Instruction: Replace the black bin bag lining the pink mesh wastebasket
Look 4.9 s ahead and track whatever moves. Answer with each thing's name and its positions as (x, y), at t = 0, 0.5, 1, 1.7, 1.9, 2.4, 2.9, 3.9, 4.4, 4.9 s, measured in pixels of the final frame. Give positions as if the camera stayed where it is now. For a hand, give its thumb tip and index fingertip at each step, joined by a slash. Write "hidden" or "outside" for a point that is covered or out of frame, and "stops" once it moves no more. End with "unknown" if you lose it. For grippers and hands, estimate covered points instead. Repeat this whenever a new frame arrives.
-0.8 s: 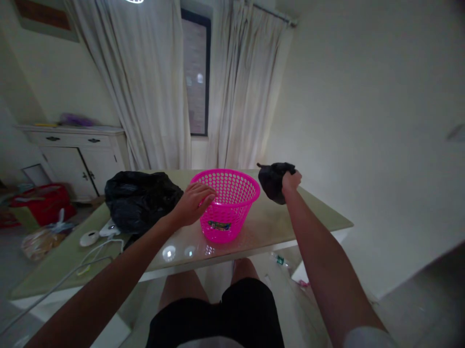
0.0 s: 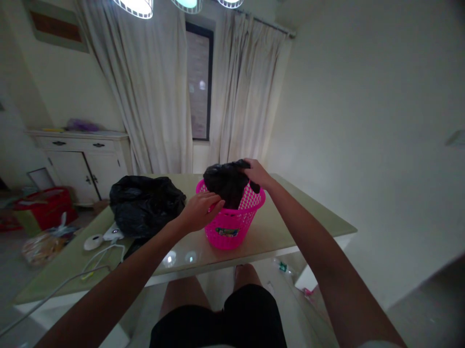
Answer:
smooth black bin bag: (228, 181) (228, 195) (225, 194) (223, 191) (223, 193) (223, 196) (224, 197) (225, 192) (229, 189) (223, 191)
left hand: (223, 202)/(217, 211) (216, 186)/(221, 185) (212, 177)/(218, 179) (225, 176)/(223, 178) (218, 183)/(221, 179) (208, 179)/(220, 175) (219, 182)/(225, 180) (217, 175)/(216, 176) (221, 168)/(213, 175) (168, 178)/(168, 171)
right hand: (237, 169)/(237, 169) (232, 183)/(233, 190) (233, 189)/(229, 191) (235, 190)/(230, 183) (239, 188)/(232, 186) (236, 185)/(231, 184) (239, 186)/(230, 183) (244, 181)/(239, 177) (250, 172)/(250, 168) (278, 184)/(281, 174)

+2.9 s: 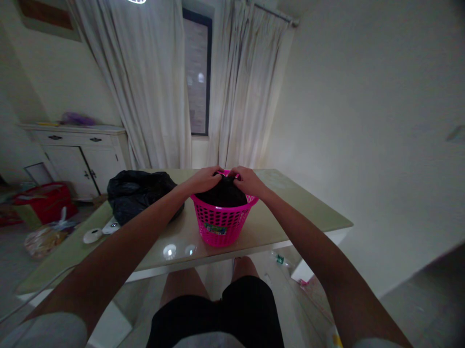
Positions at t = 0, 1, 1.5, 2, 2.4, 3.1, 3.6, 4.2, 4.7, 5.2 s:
smooth black bin bag: (222, 191) (223, 185) (226, 182) (222, 184) (226, 204) (224, 191) (224, 191) (222, 196) (222, 208) (221, 210)
left hand: (218, 177)/(224, 175) (216, 169)/(215, 171) (220, 163)/(211, 170) (165, 173)/(166, 165) (173, 200)/(176, 199) (201, 180)/(199, 179) (206, 181)/(204, 184) (197, 207)/(199, 206) (189, 218)/(194, 208) (193, 215)/(195, 205)
right hand: (237, 180)/(228, 178) (243, 176)/(238, 172) (248, 166)/(248, 162) (277, 179)/(280, 169) (286, 198)/(287, 188) (250, 185)/(249, 186) (249, 186)/(247, 187) (248, 203)/(246, 200) (255, 214)/(253, 215) (255, 212)/(254, 217)

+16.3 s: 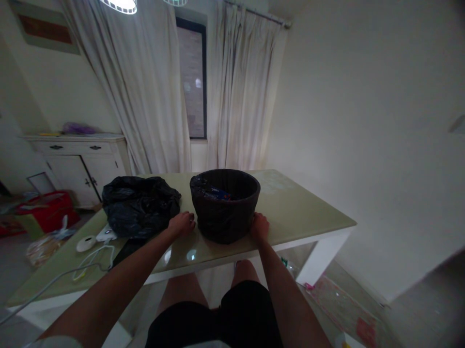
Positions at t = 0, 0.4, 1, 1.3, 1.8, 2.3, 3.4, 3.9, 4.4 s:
smooth black bin bag: (225, 205) (225, 205) (225, 205) (225, 205) (225, 205) (227, 204) (213, 184) (206, 180) (204, 178)
left hand: (193, 221)/(193, 221) (192, 222)/(193, 222) (192, 224)/(193, 222) (196, 231)/(194, 222) (194, 233)/(190, 207) (209, 241)/(208, 236) (205, 193)/(209, 196) (208, 191)/(212, 193) (218, 202)/(225, 193)
right hand: (255, 216)/(252, 217) (255, 216)/(252, 217) (255, 216)/(252, 217) (254, 216)/(252, 218) (256, 217)/(252, 218) (254, 212)/(252, 218) (235, 172)/(235, 176) (219, 166)/(222, 170) (209, 162)/(211, 163)

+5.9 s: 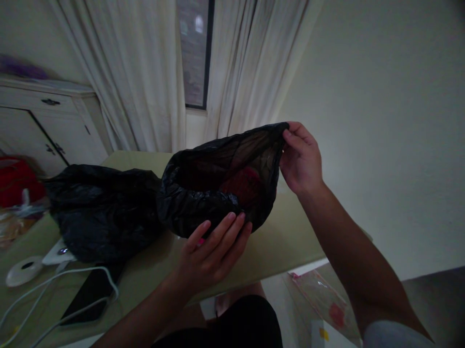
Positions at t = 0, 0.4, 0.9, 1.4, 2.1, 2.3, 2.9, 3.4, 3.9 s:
smooth black bin bag: (219, 184) (221, 187) (216, 198) (218, 195) (218, 197) (220, 196) (231, 179) (236, 179) (247, 191)
left hand: (236, 244)/(250, 230) (225, 257)/(240, 241) (166, 226)/(158, 216) (171, 222)/(173, 218) (170, 212)/(170, 209) (169, 198)/(169, 198) (154, 149)/(131, 135) (149, 164)/(135, 148) (191, 136)/(166, 92)
right hand: (282, 130)/(279, 130) (283, 138)/(283, 140) (242, 242)/(228, 206) (241, 273)/(222, 229) (261, 157)/(264, 148) (271, 143)/(267, 149) (313, 122)/(314, 126) (316, 129)/(318, 126) (200, 164)/(204, 166)

